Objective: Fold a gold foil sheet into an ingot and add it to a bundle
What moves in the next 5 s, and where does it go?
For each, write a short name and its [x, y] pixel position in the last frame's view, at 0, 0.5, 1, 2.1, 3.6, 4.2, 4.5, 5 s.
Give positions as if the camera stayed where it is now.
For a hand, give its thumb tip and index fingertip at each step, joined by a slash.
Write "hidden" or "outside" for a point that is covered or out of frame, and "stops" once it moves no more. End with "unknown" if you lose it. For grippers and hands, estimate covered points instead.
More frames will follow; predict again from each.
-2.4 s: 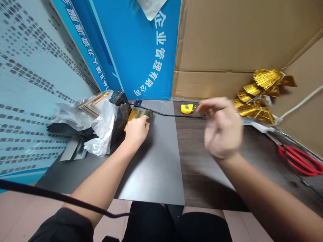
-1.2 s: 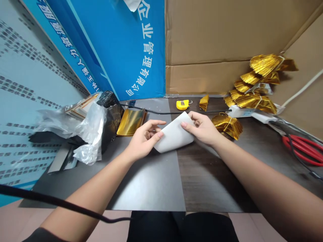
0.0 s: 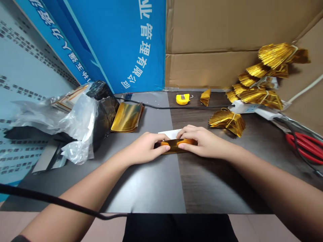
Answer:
gold foil sheet with white back: [177, 143] [176, 141] [176, 147] [178, 145] [178, 150] [182, 159] stops
left hand: [169, 147]/[169, 149] [156, 132]/[164, 134] [157, 134]/[166, 134] [160, 135]/[165, 137] [158, 144]/[165, 153] [166, 156]/[176, 164] [169, 156]/[178, 160] [170, 157]/[176, 156]
right hand: [179, 146]/[178, 145] [177, 144]/[173, 143] [177, 148]/[174, 146] [179, 145]/[176, 145] [180, 149]/[175, 150] [181, 154]/[181, 154] [184, 160]/[180, 159] [184, 162]/[182, 163]

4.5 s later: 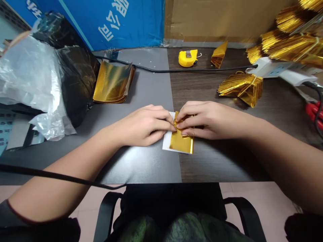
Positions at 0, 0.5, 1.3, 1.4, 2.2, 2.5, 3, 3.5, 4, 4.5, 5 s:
left hand: [165, 130]/[175, 134] [166, 131]/[173, 130] [171, 141]/[175, 142] [170, 141]/[176, 144] [167, 144]/[176, 151] [168, 143]/[175, 150] [167, 142]/[171, 149] [172, 143]/[174, 147] [171, 146]/[175, 145] [163, 150]/[174, 148] [163, 150]/[172, 150]
right hand: [183, 134]/[178, 133] [183, 136]/[180, 137] [180, 137]/[177, 138] [181, 137]/[177, 138] [181, 136]/[178, 139] [181, 136]/[179, 139] [181, 135]/[178, 137] [184, 139]/[176, 133] [191, 142]/[176, 130] [185, 158]/[179, 131] [208, 163]/[190, 149]

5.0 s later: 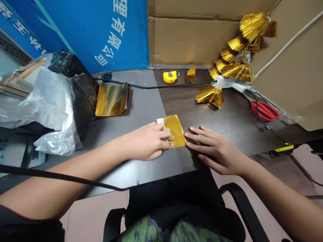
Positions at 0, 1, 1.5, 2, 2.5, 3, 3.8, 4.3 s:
left hand: [164, 149]/[171, 149] [160, 150]/[170, 151] [161, 150]/[171, 152] [161, 150]/[169, 153] [161, 150]/[167, 153] [161, 149]/[171, 149] [158, 144]/[168, 148] [161, 144]/[162, 148]
right hand: [199, 153]/[185, 145] [175, 129]/[169, 115] [195, 151]/[179, 141] [186, 141]/[176, 132] [181, 130]/[173, 120] [177, 138]/[170, 124] stops

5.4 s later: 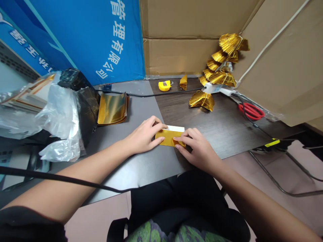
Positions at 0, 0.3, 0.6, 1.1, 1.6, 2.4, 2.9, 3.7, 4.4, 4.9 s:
gold foil sheet with white back: [170, 136] [170, 135] [165, 128] [161, 123] [163, 125] [161, 125] stops
left hand: [164, 137]/[167, 128] [164, 137]/[165, 127] [160, 133]/[158, 128] [156, 130]/[155, 130] [156, 136]/[160, 132] [154, 123]/[155, 134] [156, 126]/[152, 126] stops
right hand: [178, 143]/[173, 139] [177, 141]/[173, 127] [173, 133]/[168, 119] [168, 125]/[170, 123] [173, 124]/[170, 125] [166, 150]/[156, 129] [168, 147]/[154, 134] [164, 138]/[155, 133] [165, 138]/[156, 138] [165, 139]/[155, 138]

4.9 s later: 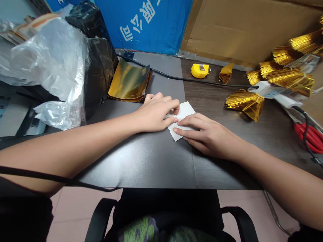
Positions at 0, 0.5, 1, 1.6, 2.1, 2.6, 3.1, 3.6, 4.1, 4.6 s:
left hand: [176, 119]/[174, 115] [175, 125]/[175, 117] [177, 125]/[176, 117] [176, 124]/[175, 117] [176, 124]/[179, 113] [176, 123]/[180, 112] [176, 122]/[183, 117] [175, 122]/[179, 118] [176, 124]/[180, 118] [177, 125]/[181, 117]
right hand: [185, 138]/[172, 133] [186, 139]/[174, 132] [187, 140]/[177, 131] [188, 142]/[176, 126] [178, 146]/[177, 122] [183, 150]/[175, 123] [180, 129]/[178, 121] [181, 129]/[177, 123] [181, 129]/[180, 128] [181, 130]/[181, 129]

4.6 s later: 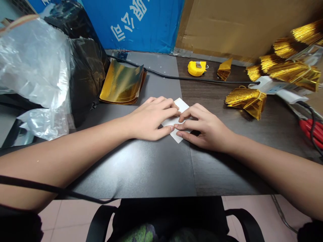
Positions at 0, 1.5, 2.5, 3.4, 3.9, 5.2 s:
gold foil sheet with white back: [179, 120] [181, 120] [178, 121] [179, 122] [178, 124] [180, 163]
left hand: [174, 128]/[178, 119] [173, 128]/[178, 118] [173, 126]/[178, 116] [175, 130]/[177, 114] [178, 137]/[179, 126] [175, 187]/[180, 185]
right hand: [178, 133]/[179, 131] [200, 108]/[194, 107] [174, 134]/[174, 105] [174, 134]/[173, 103] [176, 138]/[170, 109] [188, 166]/[178, 160]

